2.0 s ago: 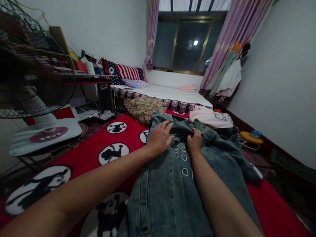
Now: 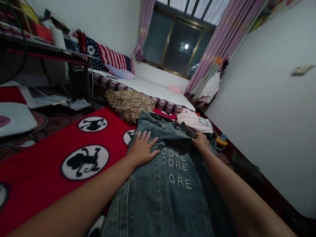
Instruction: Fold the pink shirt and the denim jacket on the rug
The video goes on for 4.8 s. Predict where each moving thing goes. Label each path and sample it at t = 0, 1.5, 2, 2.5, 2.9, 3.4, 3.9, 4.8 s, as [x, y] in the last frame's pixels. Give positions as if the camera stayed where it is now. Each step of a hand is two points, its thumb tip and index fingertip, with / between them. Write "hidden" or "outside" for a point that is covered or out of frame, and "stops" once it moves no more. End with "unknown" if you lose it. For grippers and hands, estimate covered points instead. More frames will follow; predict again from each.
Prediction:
left hand: [159, 151]/[158, 138] [158, 152]/[162, 143] [148, 132]/[150, 135] [147, 131]/[145, 128] [148, 127]/[149, 124] [149, 118]/[149, 118] [160, 136]/[156, 129] [155, 138]/[154, 132]
right hand: [191, 136]/[195, 135] [227, 129]/[227, 132] unknown

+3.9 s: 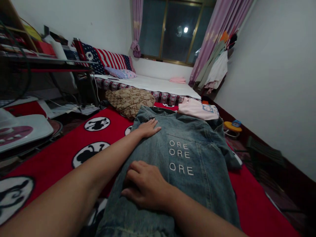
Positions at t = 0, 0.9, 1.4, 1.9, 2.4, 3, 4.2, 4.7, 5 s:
blue denim jacket: [175, 161] [175, 162] [175, 160] [174, 162] [173, 164] [170, 169] [167, 162] [167, 163] [166, 150]
left hand: [160, 128]/[157, 122] [156, 131]/[155, 125] [157, 138]/[153, 129] [157, 138]/[153, 129] [156, 138]/[153, 129] [155, 136]/[153, 130] [145, 125]/[138, 117] [151, 119]/[155, 110] [152, 103]/[156, 94]
right hand: [121, 197]/[127, 184] [130, 171]/[134, 154] [221, 136]/[221, 132] unknown

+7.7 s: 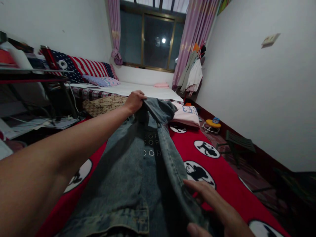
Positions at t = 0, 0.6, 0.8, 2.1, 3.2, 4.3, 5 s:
blue denim jacket: [143, 165] [134, 163] [135, 162] [138, 156] [132, 162] [131, 166] [131, 167]
left hand: [141, 100]/[147, 99] [132, 125]/[134, 125] [155, 142]/[156, 135] [153, 142]/[153, 137] [121, 128]/[116, 127] [120, 132]/[113, 128] [111, 127]/[110, 129]

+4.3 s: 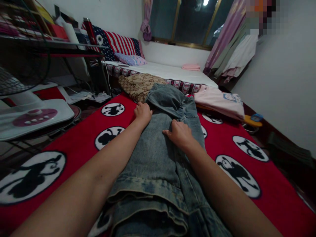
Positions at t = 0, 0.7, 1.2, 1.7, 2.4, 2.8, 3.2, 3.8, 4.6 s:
blue denim jacket: [160, 145] [160, 145] [160, 143] [160, 141] [169, 137] [166, 137] [168, 141] [171, 143] [169, 137]
left hand: [152, 111]/[145, 106] [144, 105]/[143, 107] [152, 103]/[154, 105] [158, 107]/[156, 107] [180, 82]/[183, 69] [159, 141]/[169, 134] [167, 125]/[170, 128] [173, 173]/[190, 155] [182, 189]/[184, 191]
right hand: [164, 131]/[172, 126] [160, 131]/[161, 118] [155, 140]/[156, 124] [168, 122]/[176, 111] unknown

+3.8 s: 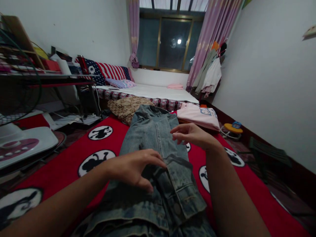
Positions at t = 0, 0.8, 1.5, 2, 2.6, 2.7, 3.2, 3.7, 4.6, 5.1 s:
blue denim jacket: [153, 161] [152, 155] [150, 157] [151, 157] [149, 157] [149, 158] [149, 156] [151, 159] [154, 151] [153, 151]
left hand: [155, 191]/[169, 170] [154, 203]/[160, 207] [147, 131]/[144, 125] [141, 122]/[138, 121] [147, 125]/[147, 121] [145, 128]/[144, 124] [159, 138]/[159, 130] [159, 142]/[161, 134] [161, 145]/[161, 136] [162, 145]/[161, 136]
right hand: [171, 137]/[171, 135] [166, 137]/[169, 130] [165, 137]/[169, 133] [166, 137]/[169, 133] [166, 137]/[169, 132] [166, 138]/[169, 133] [167, 137]/[170, 131] [159, 143]/[160, 132] [168, 121]/[169, 116] [156, 118]/[156, 114]

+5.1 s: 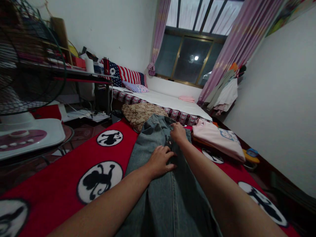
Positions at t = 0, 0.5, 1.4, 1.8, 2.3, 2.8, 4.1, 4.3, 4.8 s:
blue denim jacket: [163, 171] [162, 183] [163, 199] [164, 194] [167, 198] [169, 211] [165, 199] [167, 199] [170, 212]
left hand: [176, 168]/[176, 156] [176, 166]/[175, 157] [174, 164]/[176, 159] [174, 151]/[175, 158] [192, 180]/[186, 152] [183, 209]/[178, 206] [183, 158]/[175, 165] [192, 181]/[186, 156] [199, 223]/[186, 219]
right hand: [171, 132]/[171, 127] [168, 146]/[165, 141] outside [196, 183]/[192, 175] [208, 187]/[203, 183] [218, 213]/[219, 228] [211, 186]/[208, 175] [209, 191]/[212, 170] [208, 227]/[199, 219]

